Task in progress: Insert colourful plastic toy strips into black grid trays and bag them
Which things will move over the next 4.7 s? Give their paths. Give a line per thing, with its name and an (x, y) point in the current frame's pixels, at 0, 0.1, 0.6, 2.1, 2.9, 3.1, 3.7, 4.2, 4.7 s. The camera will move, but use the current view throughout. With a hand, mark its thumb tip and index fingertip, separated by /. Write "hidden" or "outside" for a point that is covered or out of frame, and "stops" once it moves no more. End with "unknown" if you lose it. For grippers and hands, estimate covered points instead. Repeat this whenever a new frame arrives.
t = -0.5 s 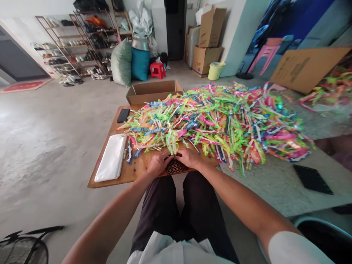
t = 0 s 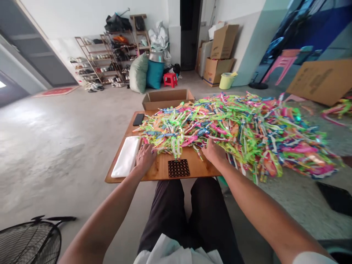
orange toy strip: hidden hidden (159, 157) (161, 149) (156, 151) (156, 152) (156, 151) (159, 150) (166, 150)
green toy strip: hidden hidden (191, 158) (186, 149) (181, 146) (181, 147) (182, 147) (180, 148) (178, 149)
left hand: (155, 151)/(153, 146) (155, 152)/(153, 147) (152, 159)/(159, 152) (168, 160)/(168, 163) (169, 159)/(169, 160) (168, 160)/(168, 161) (170, 159)/(164, 162) (172, 162)/(170, 164) (172, 162)/(172, 163)
right hand: (204, 146)/(209, 142) (202, 149)/(205, 146) (200, 153)/(195, 149) (183, 160)/(183, 162) (181, 159)/(182, 163) stops

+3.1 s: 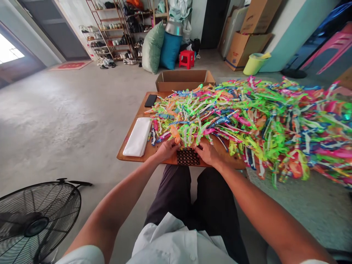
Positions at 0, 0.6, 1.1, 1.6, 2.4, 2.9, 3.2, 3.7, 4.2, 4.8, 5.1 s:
black grid tray: (188, 156) (188, 156) (187, 156) (188, 155) (199, 149) stops
orange toy strip: (175, 134) (175, 133) (179, 132) (185, 133) (190, 126) stops
green toy strip: (202, 133) (202, 132) (200, 133) (198, 134) (204, 125) stops
green toy strip: hidden hidden hidden hidden (172, 131) (171, 137) (173, 136) (191, 144) (191, 146) (179, 153) (181, 150)
pink toy strip: hidden hidden hidden hidden hidden (225, 134) (212, 133) (216, 137) (208, 134) (210, 139) (191, 146)
left hand: (180, 145)/(180, 146) (182, 144)/(176, 147) (185, 147)/(182, 149) (184, 148)/(184, 149) (170, 136)/(170, 135) (167, 142)/(163, 146) (169, 142)/(168, 146) (185, 151)/(183, 152) (184, 152)/(184, 152) (174, 156)/(177, 147) (174, 145)/(178, 145)
right hand: (194, 148)/(195, 151) (194, 146)/(194, 150) (194, 148)/(195, 151) (192, 147)/(193, 151) (212, 135)/(208, 133) (223, 135)/(223, 139) (207, 133)/(208, 136) (205, 138)/(205, 142) (199, 144)/(201, 149) (198, 146)/(198, 146) (189, 154)/(188, 153)

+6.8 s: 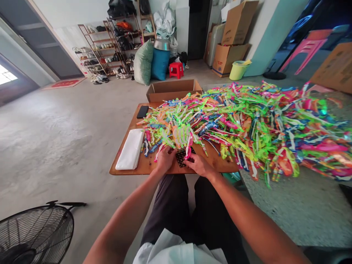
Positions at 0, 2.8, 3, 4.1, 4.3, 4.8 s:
black grid tray: (185, 158) (186, 160) (186, 160) (186, 156) (191, 158) (194, 159)
green toy strip: (169, 142) (170, 141) (170, 140) (175, 138) stops
pink toy strip: (189, 146) (198, 142) (200, 142) (196, 137) (201, 137) (201, 135)
left hand: (176, 150)/(174, 153) (178, 153)/(174, 158) (177, 153)/(173, 158) (178, 154)/(173, 159) (178, 154)/(173, 158) (163, 150)/(162, 145)
right hand: (183, 161)/(184, 162) (191, 151)/(191, 148) (192, 150)/(193, 149) (191, 154)/(189, 150) (190, 154)/(188, 151) (215, 144)/(219, 141)

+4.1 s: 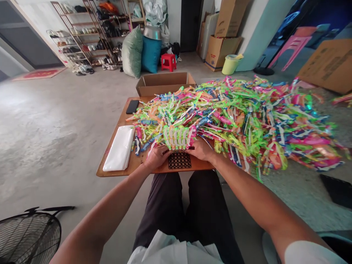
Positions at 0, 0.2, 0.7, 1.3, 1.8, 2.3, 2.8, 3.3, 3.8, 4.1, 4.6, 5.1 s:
black grid tray: (179, 159) (186, 162) (189, 164) (189, 164) (189, 164) (189, 164) (189, 164) (189, 164) (180, 167) (180, 166) (182, 166) (178, 165)
blue toy strip: hidden hidden hidden hidden (146, 131) (150, 138) (155, 149) (168, 147) (168, 146) (169, 148) (167, 143) (166, 144)
green toy strip: hidden hidden hidden (201, 137) (203, 132) (193, 122) (187, 137) (174, 140) (173, 142) (173, 144) (199, 142) (196, 141)
left hand: (172, 152)/(166, 157) (171, 151)/(166, 157) (155, 148)/(154, 143) (157, 148)/(155, 146) (156, 139)/(156, 140) unknown
right hand: (184, 151)/(182, 147) (184, 151)/(181, 149) (209, 141)/(213, 137) (202, 146)/(204, 149) (209, 142)/(208, 145) (196, 136)/(197, 139) (190, 153)/(190, 150) (185, 155)/(182, 154) (184, 155)/(181, 154) (183, 156)/(181, 155) (187, 153)/(187, 152) (185, 153)/(186, 154)

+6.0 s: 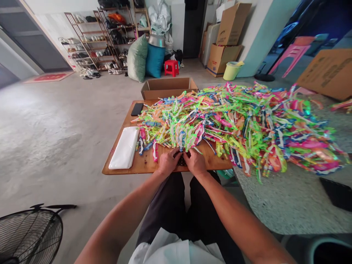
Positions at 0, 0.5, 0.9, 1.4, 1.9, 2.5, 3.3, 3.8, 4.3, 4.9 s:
black grid tray: (182, 158) (182, 158) (182, 158) (183, 158) (183, 159) (186, 158) (188, 153) (186, 158) (185, 159) (184, 162)
blue toy strip: hidden hidden hidden hidden hidden hidden hidden (217, 126) (232, 122) (198, 150)
left hand: (180, 153)/(180, 151) (179, 153)/(180, 151) (180, 152)/(181, 150) (181, 153)/(182, 151) (180, 152)/(182, 151) (179, 154)/(180, 152) (182, 161)/(188, 153) (185, 169)/(188, 165) (182, 169)/(185, 166) (182, 170)/(185, 169)
right hand: (185, 153)/(186, 154) (185, 152)/(187, 153) (185, 152)/(188, 153) (185, 152)/(187, 153) (184, 152)/(185, 153) (195, 152)/(192, 151) (204, 126)/(209, 119) (212, 129)/(210, 123) (223, 134)/(221, 140) (189, 157)/(188, 156)

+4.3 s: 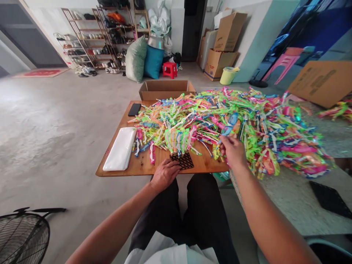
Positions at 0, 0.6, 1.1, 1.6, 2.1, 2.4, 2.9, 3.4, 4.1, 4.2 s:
blue toy strip: (229, 125) (195, 152) (190, 155) (193, 151) (200, 160) (202, 157) (206, 158) (205, 161) (206, 164) (205, 165)
pink toy strip: (152, 153) (152, 153) (152, 153) (152, 153) (153, 154) (152, 155) (147, 151) (153, 109) (153, 88) (153, 88)
left hand: (179, 171)/(183, 168) (179, 172)/(182, 171) (179, 173)/(182, 171) (179, 172)/(182, 171) (148, 154)/(154, 150) (147, 158)/(155, 157) (149, 161)/(150, 161) (147, 119)/(151, 115) (142, 154)/(145, 152) (141, 154)/(144, 151)
right hand: (220, 137)/(218, 143) (187, 159)/(186, 158) (184, 161)/(185, 161) (186, 158)/(188, 159) (185, 161)/(184, 162) (187, 162)/(185, 161) (191, 161)/(189, 159) stops

